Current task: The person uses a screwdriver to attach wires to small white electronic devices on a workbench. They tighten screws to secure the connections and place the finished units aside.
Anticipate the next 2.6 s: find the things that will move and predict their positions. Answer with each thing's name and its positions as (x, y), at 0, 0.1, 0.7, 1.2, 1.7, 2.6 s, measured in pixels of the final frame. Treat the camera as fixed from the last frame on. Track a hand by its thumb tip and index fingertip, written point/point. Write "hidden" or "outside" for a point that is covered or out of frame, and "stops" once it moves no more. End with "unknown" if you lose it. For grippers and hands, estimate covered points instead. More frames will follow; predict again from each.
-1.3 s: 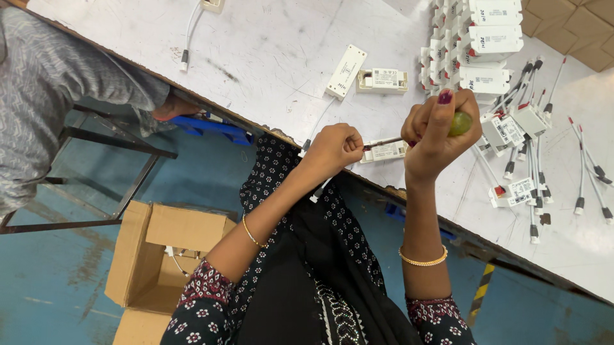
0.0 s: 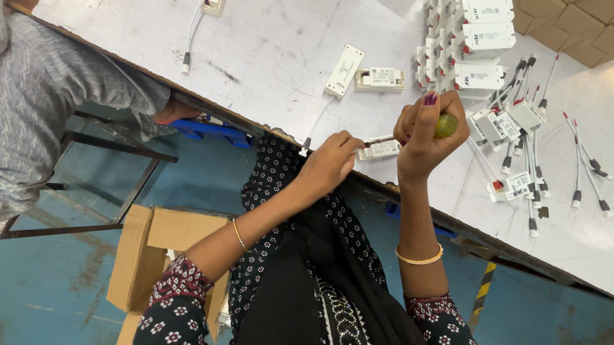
green-handled screwdriver: (441, 127) (443, 127) (452, 116) (453, 118) (404, 179) (412, 239)
small white electronic device: (380, 149) (380, 149) (380, 149) (380, 149) (371, 158) (361, 214)
left hand: (353, 156)/(360, 145) (355, 153)/(360, 143) (358, 145)/(362, 141) (362, 145)/(361, 145) (344, 167)/(351, 159) (314, 211)/(323, 200)
right hand: (434, 96)/(428, 124) (436, 96)/(429, 125) (447, 83)/(440, 112) (445, 90)/(439, 116) (374, 190)/(384, 149) (372, 227)/(381, 190)

